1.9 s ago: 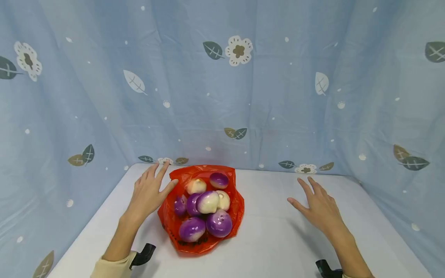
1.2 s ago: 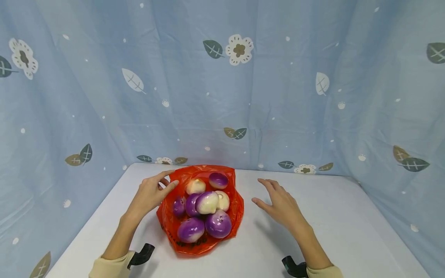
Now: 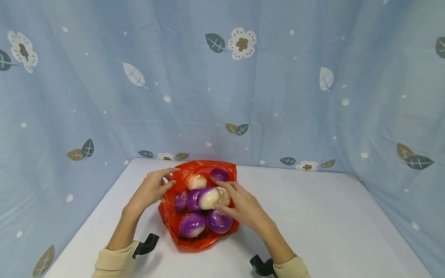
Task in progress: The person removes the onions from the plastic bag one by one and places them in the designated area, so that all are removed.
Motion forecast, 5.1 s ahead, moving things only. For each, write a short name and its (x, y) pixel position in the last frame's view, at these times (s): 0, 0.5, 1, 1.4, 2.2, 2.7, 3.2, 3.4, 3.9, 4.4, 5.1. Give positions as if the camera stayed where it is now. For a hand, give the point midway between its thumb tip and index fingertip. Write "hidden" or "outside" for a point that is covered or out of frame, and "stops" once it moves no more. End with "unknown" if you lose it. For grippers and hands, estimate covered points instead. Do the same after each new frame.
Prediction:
white and purple onion: (208, 198) (208, 198) (208, 198) (209, 198) (221, 187) (237, 180) (254, 178) (256, 179) (258, 183) stops
right hand: (213, 196) (210, 199) (210, 200) (209, 199) (224, 189) (239, 183) (256, 180) (259, 180) (261, 184) (261, 185) (263, 180)

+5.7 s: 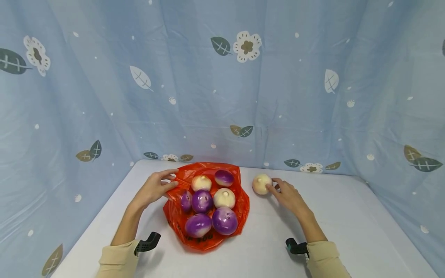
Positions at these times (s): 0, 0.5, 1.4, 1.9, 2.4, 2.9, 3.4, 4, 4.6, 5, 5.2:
right hand: (269, 184) (272, 184) (261, 185) (251, 188) (243, 195) (232, 204) (224, 213) (221, 220) (221, 222) stops

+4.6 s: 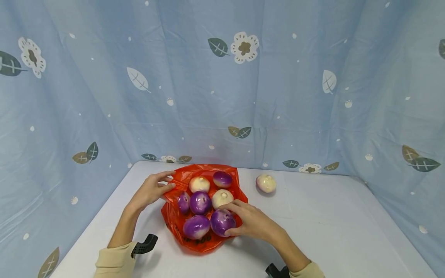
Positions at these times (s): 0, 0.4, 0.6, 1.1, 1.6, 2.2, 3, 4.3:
purple onion: (222, 222) (223, 223) (223, 223) (222, 223) (223, 223) (228, 216) (246, 200) (268, 188)
right hand: (220, 224) (221, 226) (221, 226) (220, 226) (221, 226) (227, 218) (246, 204) (270, 192)

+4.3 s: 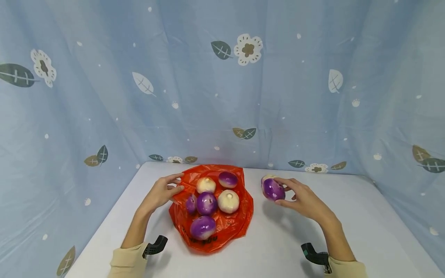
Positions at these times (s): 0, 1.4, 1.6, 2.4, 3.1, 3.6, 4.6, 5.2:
purple onion: (273, 190) (294, 188) (292, 186) stops
right hand: (275, 194) (296, 190) (295, 188) (295, 185) (297, 191) (259, 198) (228, 201) (227, 201)

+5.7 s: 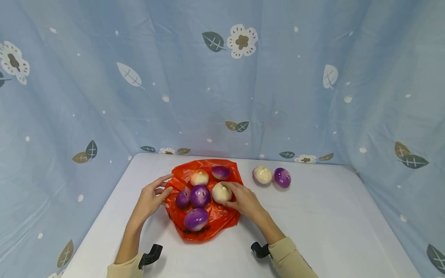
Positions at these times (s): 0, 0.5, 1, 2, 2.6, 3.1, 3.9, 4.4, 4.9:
white onion: (222, 193) (223, 192) (225, 193) (250, 190) (269, 189) (287, 190) (302, 186) (303, 186) (300, 184)
right hand: (220, 195) (222, 195) (223, 195) (250, 194) (272, 193) (290, 193) (306, 189) (306, 188) (302, 186)

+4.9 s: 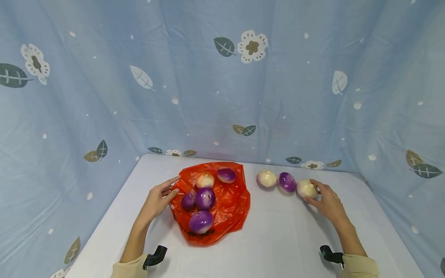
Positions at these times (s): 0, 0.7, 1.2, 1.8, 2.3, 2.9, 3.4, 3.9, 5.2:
right hand: (309, 192) (308, 191) (309, 191) (295, 189) (274, 194) (251, 198) (231, 204) (214, 214) (198, 226)

